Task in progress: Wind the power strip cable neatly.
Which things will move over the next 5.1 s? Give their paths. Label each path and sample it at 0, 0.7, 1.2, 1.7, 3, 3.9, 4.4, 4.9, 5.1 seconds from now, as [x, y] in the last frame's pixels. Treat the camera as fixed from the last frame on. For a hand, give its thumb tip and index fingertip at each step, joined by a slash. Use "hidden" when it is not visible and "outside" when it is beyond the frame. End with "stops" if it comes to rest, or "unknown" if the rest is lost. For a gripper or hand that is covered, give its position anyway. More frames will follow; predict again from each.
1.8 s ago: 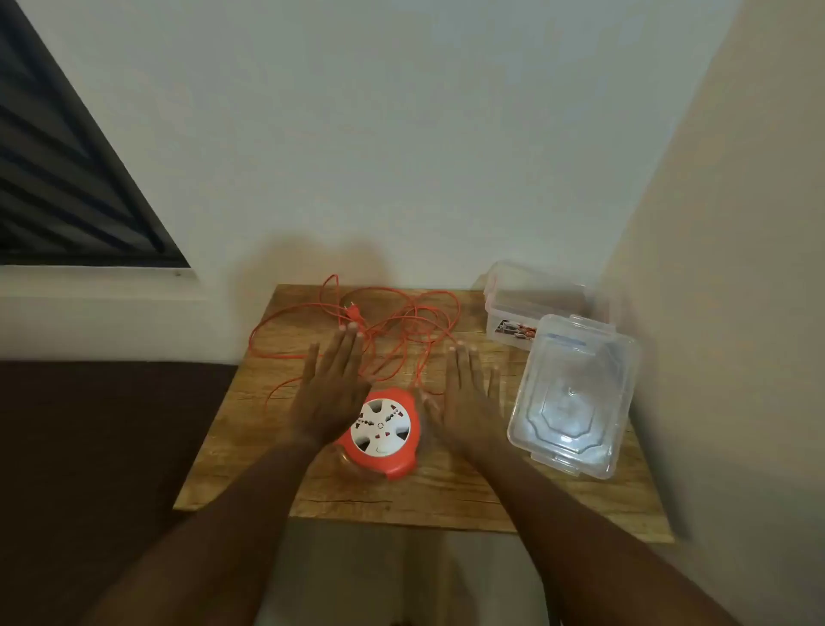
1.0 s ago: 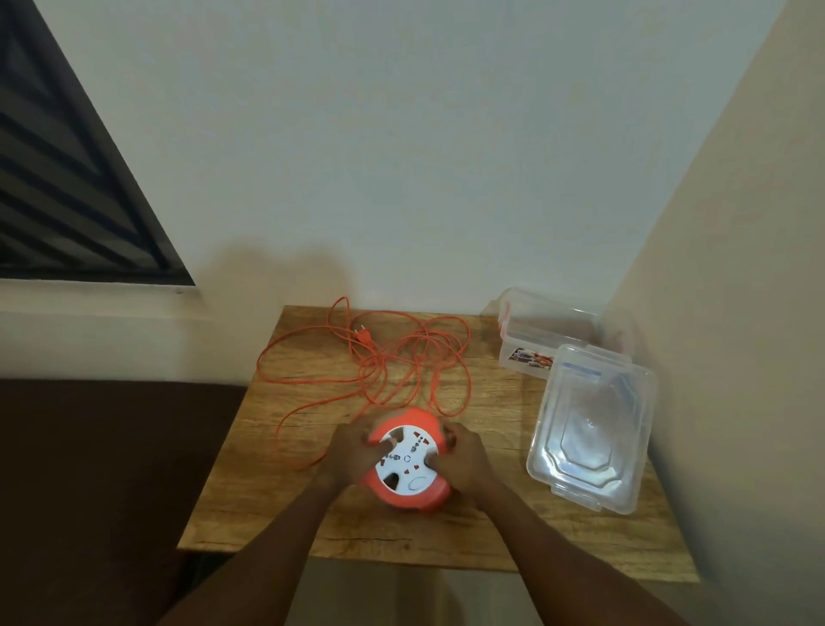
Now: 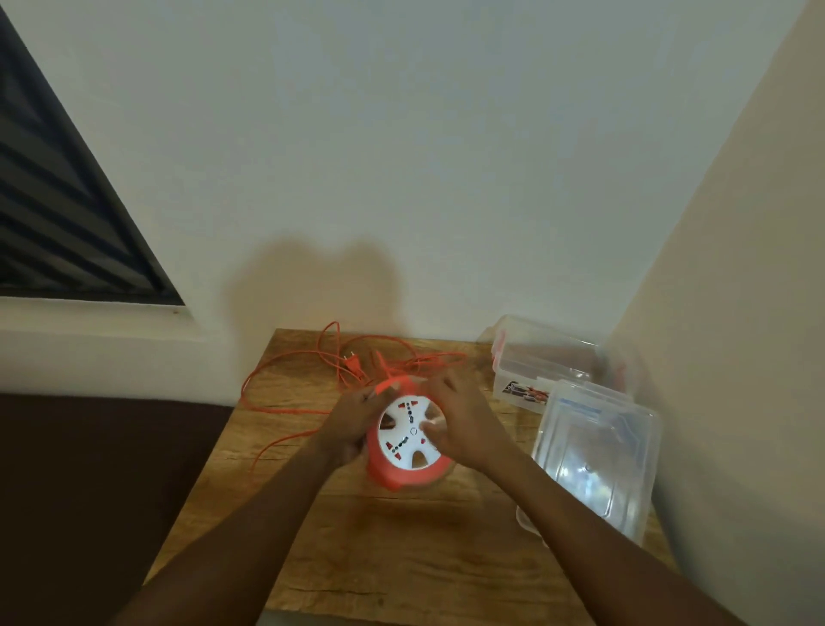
red and white round power strip reel with cable: [412, 432] [394, 359] [396, 375] [406, 370] [400, 394] [382, 426] [386, 379] [396, 379] [395, 374]
left hand: [401, 389]/[406, 401] [392, 314]/[398, 330] [394, 324]/[397, 339] [402, 319]/[398, 349] [396, 344]/[394, 371] [384, 370]/[390, 390] [389, 325]/[395, 344] [402, 325]/[407, 348] [398, 318]/[398, 343]
right hand: [423, 424]/[419, 392] [405, 393]/[384, 343] [401, 408]/[378, 352] [382, 368]/[424, 337] [382, 402]/[390, 360] [460, 313]/[457, 307] [411, 405]/[384, 396] [413, 397]/[372, 383] [414, 401]/[373, 365]

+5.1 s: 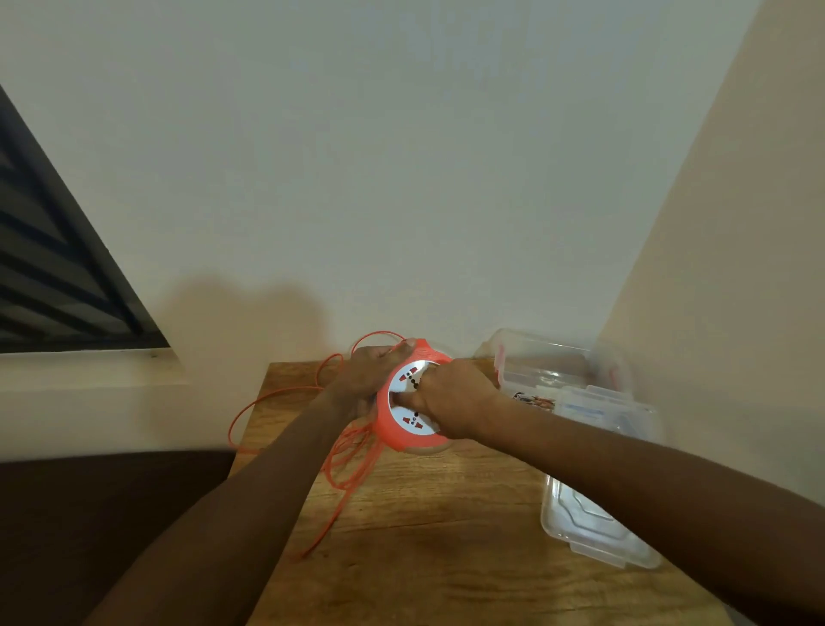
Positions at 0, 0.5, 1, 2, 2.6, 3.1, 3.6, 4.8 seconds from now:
red and white round power strip reel with cable: [421, 398] [429, 392] [394, 375] [410, 382] [406, 356] [402, 370] [408, 352] [412, 366]
left hand: [413, 342]/[412, 367] [404, 346]/[408, 380] [384, 322]/[386, 347] [404, 328]/[409, 344] [386, 310]/[393, 333] [395, 316]/[399, 336] [388, 305]/[391, 332] [401, 314]/[406, 336]
right hand: [437, 422]/[393, 391] [416, 394]/[429, 381] [437, 396]/[406, 397] [418, 394]/[383, 372] [400, 393]/[397, 355] [427, 384]/[383, 389] [391, 367]/[393, 328] [429, 387]/[383, 366]

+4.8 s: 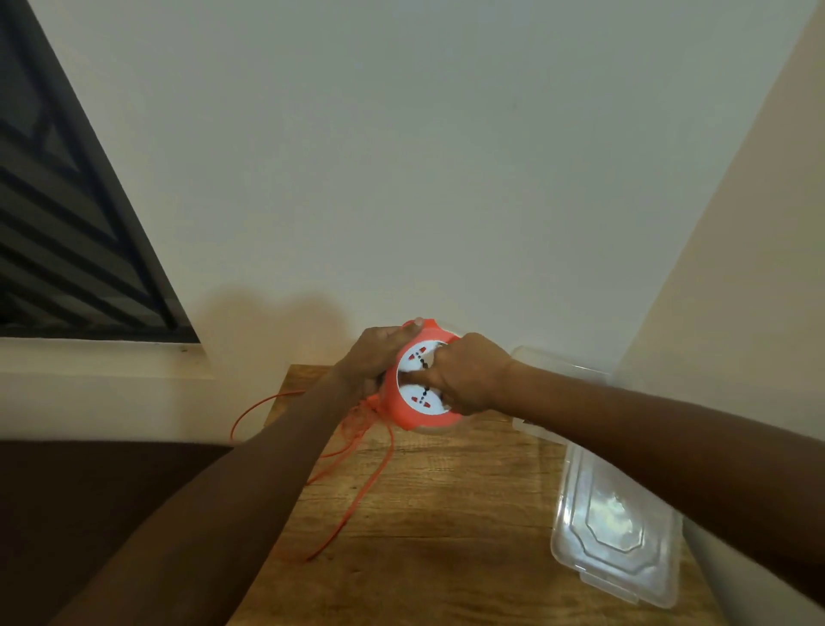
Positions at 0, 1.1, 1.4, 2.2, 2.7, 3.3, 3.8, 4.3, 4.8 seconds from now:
red and white round power strip reel with cable: [428, 376] [433, 375] [433, 385] [439, 365] [442, 373] [434, 363] [427, 350] [398, 328] [407, 326]
left hand: [420, 324]/[424, 345] [424, 322]/[424, 348] [428, 328]/[427, 356] [416, 321]/[423, 344] [431, 319]/[432, 346] [419, 312]/[422, 334] [400, 300]/[403, 335] [390, 270]/[399, 289] [405, 267]/[411, 285]
right hand: [444, 397]/[399, 373] [461, 387]/[420, 395] [451, 393]/[417, 408] [423, 396]/[437, 371] [470, 389]/[420, 392] [425, 384]/[409, 339] [408, 361]/[429, 329] [435, 348]/[394, 346] [420, 351]/[383, 321]

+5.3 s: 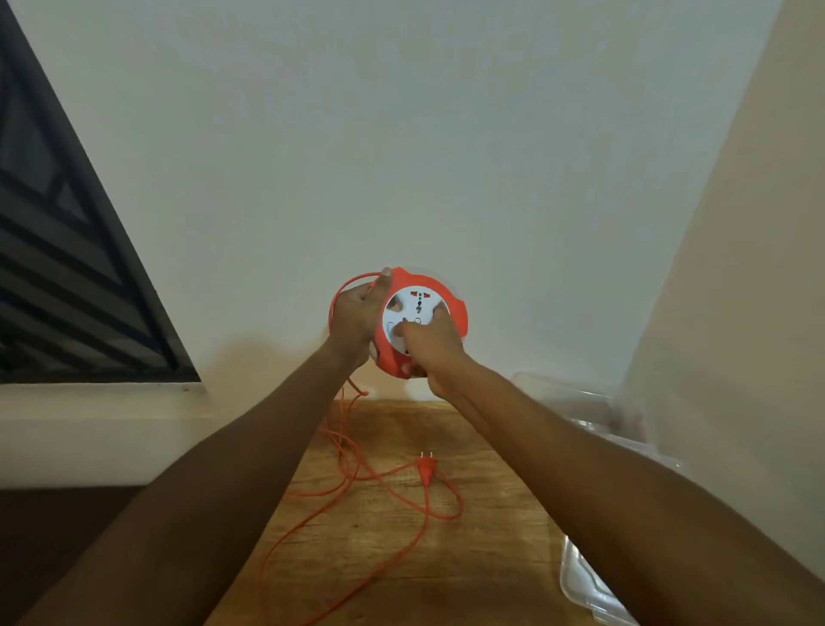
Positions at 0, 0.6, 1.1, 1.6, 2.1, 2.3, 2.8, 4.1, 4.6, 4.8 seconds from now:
red and white round power strip reel with cable: [418, 320] [419, 338] [407, 336] [408, 345] [406, 375] [410, 383] [427, 370] [418, 396] [420, 390] [421, 385]
left hand: [388, 273]/[400, 302] [410, 279]/[414, 296] [386, 285]/[397, 297] [370, 304]/[381, 316] [390, 320]/[399, 332] [401, 325]/[408, 344] [391, 327]/[406, 340] [403, 340]/[413, 360] [399, 337]/[410, 360] [397, 331]/[408, 356]
right hand: [399, 321]/[432, 302] [437, 350]/[424, 337] [417, 365]/[382, 311] [377, 379]/[399, 333] [437, 396]/[390, 395] [425, 403]/[393, 385] [409, 366]/[433, 342] [439, 417]/[394, 409] [412, 413]/[400, 364] [406, 397]/[409, 351]

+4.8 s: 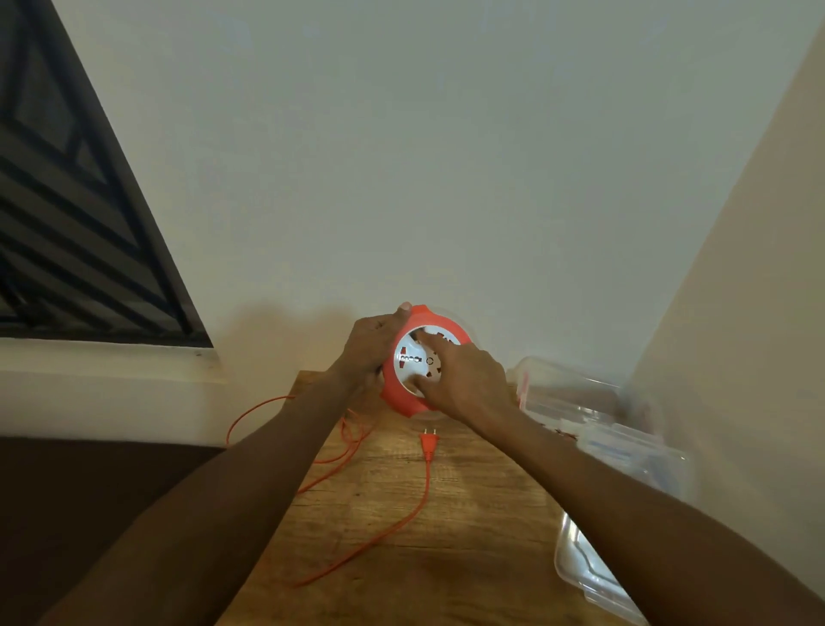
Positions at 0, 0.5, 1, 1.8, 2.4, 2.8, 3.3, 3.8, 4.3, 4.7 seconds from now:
red and white round power strip reel with cable: [428, 361] [429, 367] [427, 378] [436, 359] [426, 373] [430, 379] [435, 351] [427, 366] [425, 371] [426, 354]
left hand: [407, 307]/[417, 333] [410, 313]/[421, 338] [416, 320]/[424, 345] [405, 310]/[419, 328] [411, 314]/[419, 334] [415, 320]/[423, 336] [407, 303]/[421, 320] [409, 311]/[419, 334] [420, 313]/[426, 330] [420, 296]/[426, 307]
right hand: [413, 372]/[418, 327] [452, 401]/[430, 394] [444, 403]/[398, 389] [422, 374]/[443, 348] [461, 393]/[418, 385] [443, 398]/[404, 385] [416, 350]/[443, 322] [458, 382]/[427, 382] [460, 383]/[406, 386] [442, 380]/[385, 356]

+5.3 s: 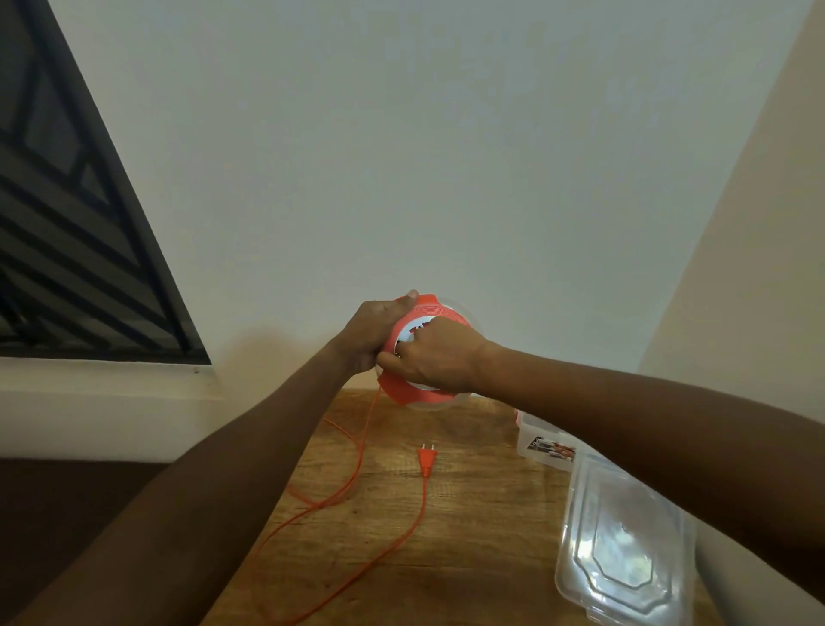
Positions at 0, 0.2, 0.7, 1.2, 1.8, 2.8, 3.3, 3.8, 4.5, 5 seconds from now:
red and white round power strip reel with cable: [427, 351] [431, 352] [432, 340] [420, 348] [423, 364] [432, 357] [425, 357] [431, 361] [435, 345] [423, 369]
left hand: [412, 294]/[422, 312] [419, 295]/[427, 317] [406, 293]/[414, 303] [392, 297]/[403, 309] [407, 308]/[416, 321] [404, 308]/[416, 323] [405, 302]/[415, 316] [417, 304]/[427, 318] [396, 299]/[411, 307] [411, 309]/[422, 320]
right hand: [426, 377]/[388, 352] [417, 371]/[389, 325] [429, 313]/[459, 318] [448, 383]/[418, 370] [448, 391]/[401, 367] [412, 359]/[448, 333] [451, 386]/[421, 379] [449, 390]/[407, 361] [424, 356]/[440, 320] [459, 398]/[422, 389]

